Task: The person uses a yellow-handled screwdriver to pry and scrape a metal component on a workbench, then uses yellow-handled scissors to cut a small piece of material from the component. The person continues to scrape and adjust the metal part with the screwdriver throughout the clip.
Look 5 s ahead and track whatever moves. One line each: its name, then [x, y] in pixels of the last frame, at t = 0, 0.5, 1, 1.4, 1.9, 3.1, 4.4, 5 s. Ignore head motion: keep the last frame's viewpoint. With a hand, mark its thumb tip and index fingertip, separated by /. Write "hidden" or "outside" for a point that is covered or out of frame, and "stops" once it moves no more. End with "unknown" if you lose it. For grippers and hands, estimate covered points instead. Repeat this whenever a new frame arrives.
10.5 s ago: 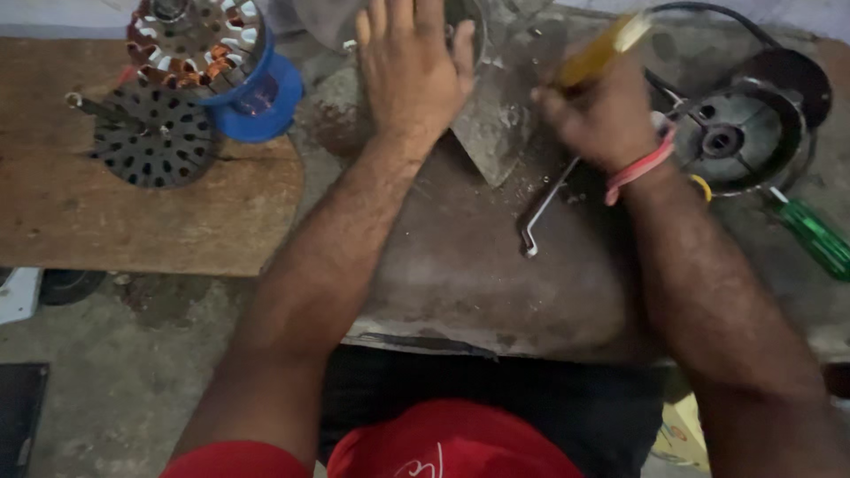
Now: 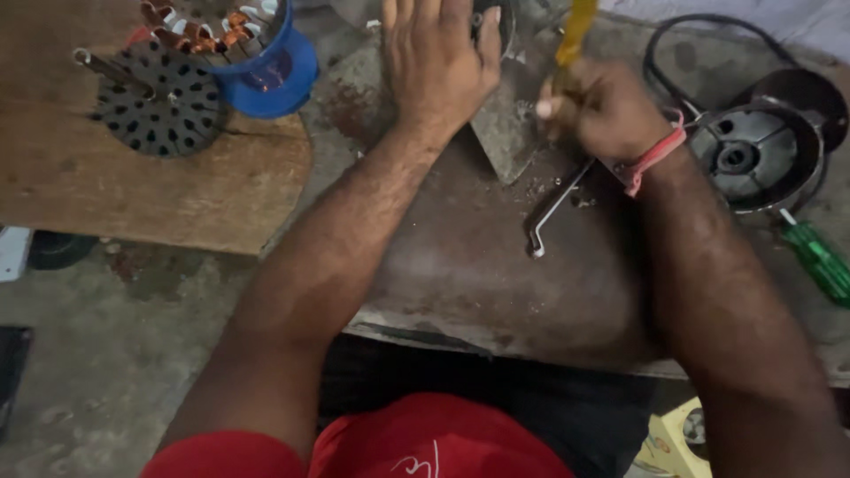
yellow-handled screwdriver: [568, 50] [588, 48] [552, 32] [429, 9] hidden [500, 12] hidden hidden
grey metal fan blade assembly: [471, 48] [473, 48] [485, 38] [485, 38] [494, 34] [494, 35] [498, 31] [510, 35]
left hand: [493, 12]/outside [499, 12]/outside [555, 43]/outside outside outside outside/[512, 4] outside/[555, 29] outside/[559, 8]
right hand: [541, 101]/[548, 104] [542, 86]/[545, 91] [550, 86]/[557, 69] [530, 100]/[552, 46] [516, 175]/[527, 49] [517, 179]/[525, 54] [522, 174]/[524, 60] [525, 173]/[536, 56]

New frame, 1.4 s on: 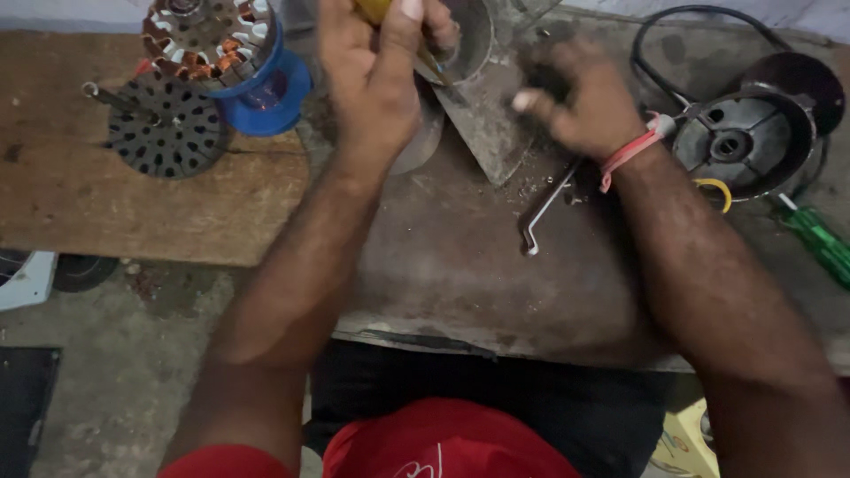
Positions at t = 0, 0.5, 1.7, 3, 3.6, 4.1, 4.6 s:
yellow-handled screwdriver: [402, 29] hidden [474, 27] hidden hidden hidden hidden
grey metal fan blade assembly: [454, 48] [463, 48] [463, 49] [467, 45] [477, 48] [480, 46] [468, 42]
left hand: outside outside outside/[486, 19] outside/[530, 39] outside/[533, 19] outside/[526, 29] [552, 3]/[559, 37]
right hand: [516, 107]/[534, 54] [506, 180]/[511, 59] [508, 183]/[510, 64] [513, 179]/[509, 70] [516, 177]/[520, 65] [519, 176]/[520, 70] [519, 176]/[520, 77]

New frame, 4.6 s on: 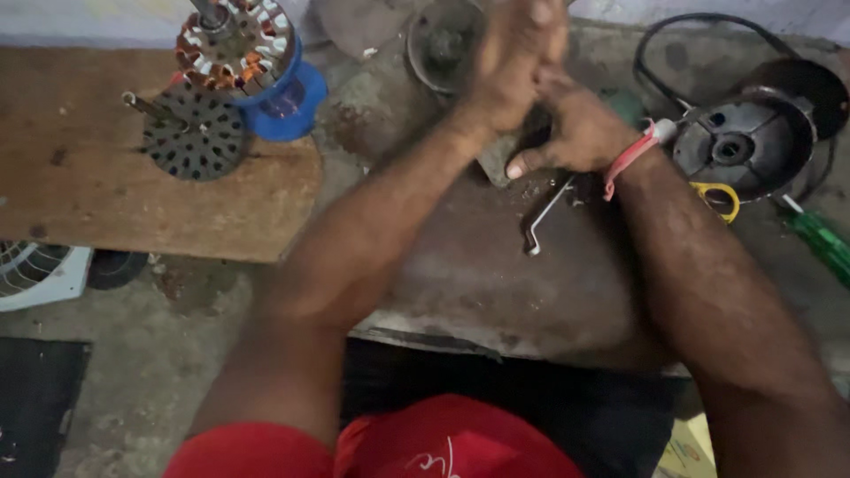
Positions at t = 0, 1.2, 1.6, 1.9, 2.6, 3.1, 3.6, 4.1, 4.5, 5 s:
yellow-handled screwdriver: hidden hidden hidden [533, 26] [611, 60] [595, 65] [593, 70] [583, 95] [585, 80] [606, 61]
grey metal fan blade assembly: [456, 53] [444, 57] [447, 54] [438, 51] stops
left hand: [534, 17]/[546, 48] [497, 27]/[508, 33] [500, 4]/[514, 36] [533, 37]/[539, 59] unknown
right hand: [515, 180]/[517, 87] [505, 180]/[500, 83] [507, 178]/[503, 87] [509, 174]/[500, 97] [539, 83]/[533, 77] [517, 90]/[526, 84] [522, 90]/[531, 84] [512, 87]/[524, 83] [508, 85]/[512, 81] [514, 92]/[525, 90]

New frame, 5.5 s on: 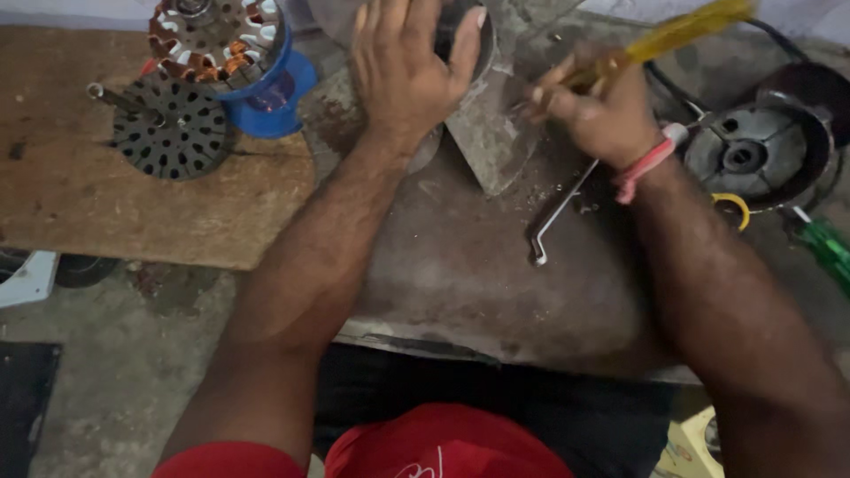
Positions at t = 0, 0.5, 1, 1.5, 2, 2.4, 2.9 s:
yellow-handled screwdriver: [632, 53] [611, 49] [601, 54] [585, 54] [594, 48] [584, 60] [591, 69]
right hand: [534, 101]/[543, 98] [534, 91]/[543, 88] [534, 93]/[542, 98] [536, 100]/[542, 106] [540, 80]/[541, 86] [519, 115]/[519, 108] [514, 121]/[516, 117]

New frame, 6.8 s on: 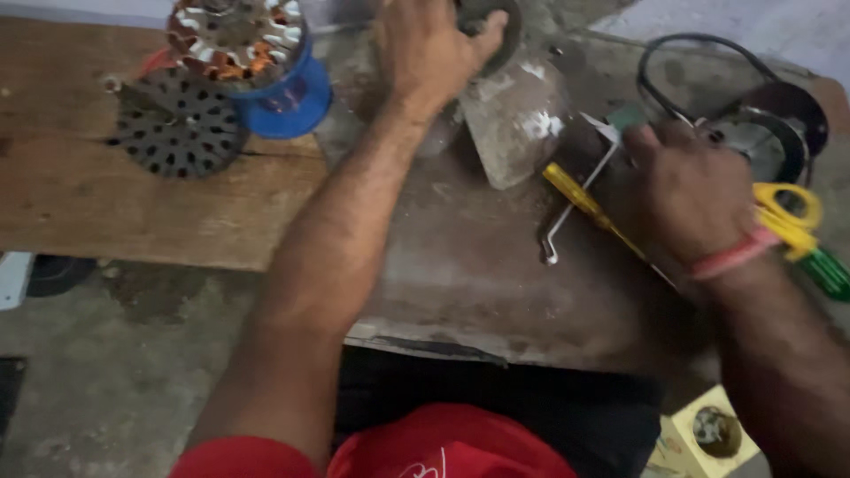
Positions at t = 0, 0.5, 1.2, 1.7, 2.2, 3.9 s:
yellow-handled scissors: [711, 182] [599, 110] [568, 124] [586, 126] [589, 117] [599, 116]
grey metal fan blade assembly: [475, 36] [486, 41] [492, 35] [492, 32] [493, 27] hidden
left hand: [496, 16]/outside [512, 31]/outside [515, 27]/outside stops
right hand: [624, 168]/[632, 142] [533, 130]/[541, 118] [522, 149]/[513, 137] [530, 140]/[529, 137] [531, 133]/[532, 130] [527, 126]/[537, 123]

